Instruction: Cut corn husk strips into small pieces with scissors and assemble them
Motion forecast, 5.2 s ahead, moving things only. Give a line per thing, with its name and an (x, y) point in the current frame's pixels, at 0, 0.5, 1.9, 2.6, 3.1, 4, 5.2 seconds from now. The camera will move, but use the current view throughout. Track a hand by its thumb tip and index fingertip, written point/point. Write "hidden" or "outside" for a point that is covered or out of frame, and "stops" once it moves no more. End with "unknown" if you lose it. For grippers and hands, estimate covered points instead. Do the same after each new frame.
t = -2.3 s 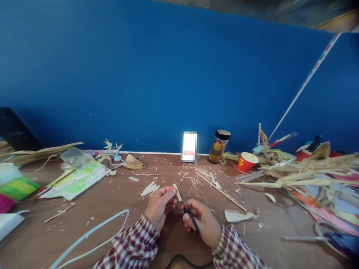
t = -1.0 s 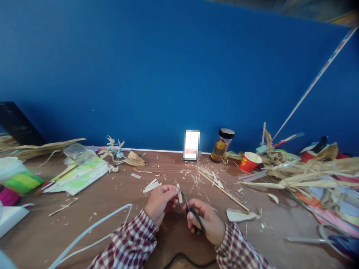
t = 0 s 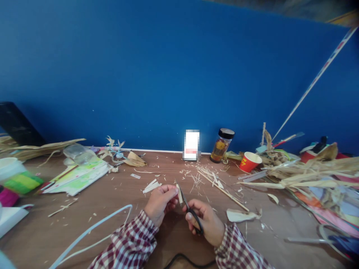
black-handled scissors: (188, 208) (190, 203) (189, 207) (188, 207) (188, 207) (191, 202) (199, 198)
small corn husk piece: (179, 194) (175, 191) (179, 191) (179, 190) (178, 191) (180, 188) (185, 203)
left hand: (180, 188)/(178, 192) (178, 188)/(175, 190) (181, 188)/(179, 192) (181, 188)/(179, 192) (180, 188)/(178, 193) (182, 190)/(180, 191) (191, 204)/(187, 206)
right hand: (186, 213)/(185, 212) (188, 208)/(186, 207) (185, 212)/(184, 210) (185, 213)/(184, 210) (184, 214)/(185, 212) (189, 206)/(187, 204) (189, 206)/(192, 194)

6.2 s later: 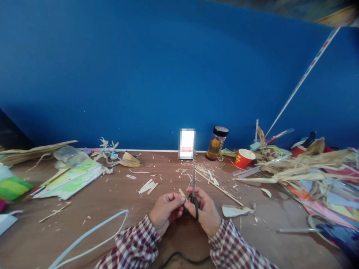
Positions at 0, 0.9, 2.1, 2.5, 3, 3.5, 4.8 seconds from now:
black-handled scissors: (194, 195) (183, 207) stops
small corn husk piece: (183, 194) (169, 183) stops
left hand: (187, 198)/(185, 201) (172, 183)/(170, 187) stops
right hand: (185, 203)/(187, 191) (181, 213)/(177, 212) stops

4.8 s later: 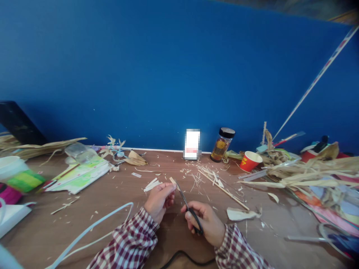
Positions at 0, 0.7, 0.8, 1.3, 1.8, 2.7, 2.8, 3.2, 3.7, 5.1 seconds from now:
black-handled scissors: (188, 208) (189, 207) (190, 204) (198, 196) (199, 196) (190, 206) (190, 206) (190, 206) (189, 206) (199, 195)
small corn husk piece: (174, 183) (174, 184) (175, 184) (188, 195) (188, 196) (180, 191) (180, 191) (180, 190) (180, 191) (190, 197)
left hand: (177, 184)/(174, 188) (177, 183)/(174, 188) (178, 185)/(175, 190) (193, 197)/(188, 202) (190, 195)/(188, 195) (182, 187)/(181, 191) (182, 186)/(180, 190) (181, 186)/(180, 189) (181, 186)/(180, 190) (192, 196)/(189, 200)
right hand: (185, 212)/(183, 213) (185, 211)/(183, 211) (186, 209)/(184, 206) (190, 206)/(192, 195) (190, 204)/(192, 195) (186, 211)/(183, 208) (186, 212)/(183, 207) (186, 212)/(183, 208) (185, 213)/(183, 209) (192, 205)/(192, 194)

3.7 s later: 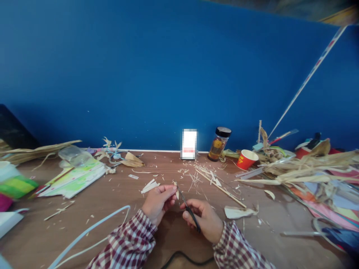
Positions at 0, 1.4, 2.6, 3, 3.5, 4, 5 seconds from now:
black-handled scissors: (187, 206) (196, 195) (192, 198) (187, 206) stops
small corn husk piece: (177, 191) (187, 198) (179, 190) stops
left hand: (178, 187)/(177, 191) (189, 196)/(186, 200) (181, 189)/(179, 192) stops
right hand: (183, 213)/(180, 209) (190, 205)/(190, 194) (188, 203)/(186, 197) (183, 214)/(181, 207) stops

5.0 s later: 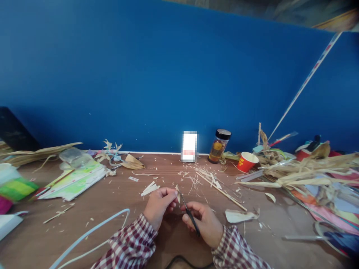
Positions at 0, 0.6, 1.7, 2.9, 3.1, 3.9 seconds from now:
small corn husk piece: (178, 195) (178, 195) (167, 186) (143, 184) (144, 185) hidden
left hand: (180, 190)/(177, 196) (180, 190)/(177, 197) (169, 187)/(167, 186) (136, 186)/(142, 185) (137, 186)/(144, 186) (153, 190)/(151, 189)
right hand: (183, 216)/(181, 211) (183, 216)/(181, 212) (186, 207)/(184, 204) (185, 211)/(182, 207) stops

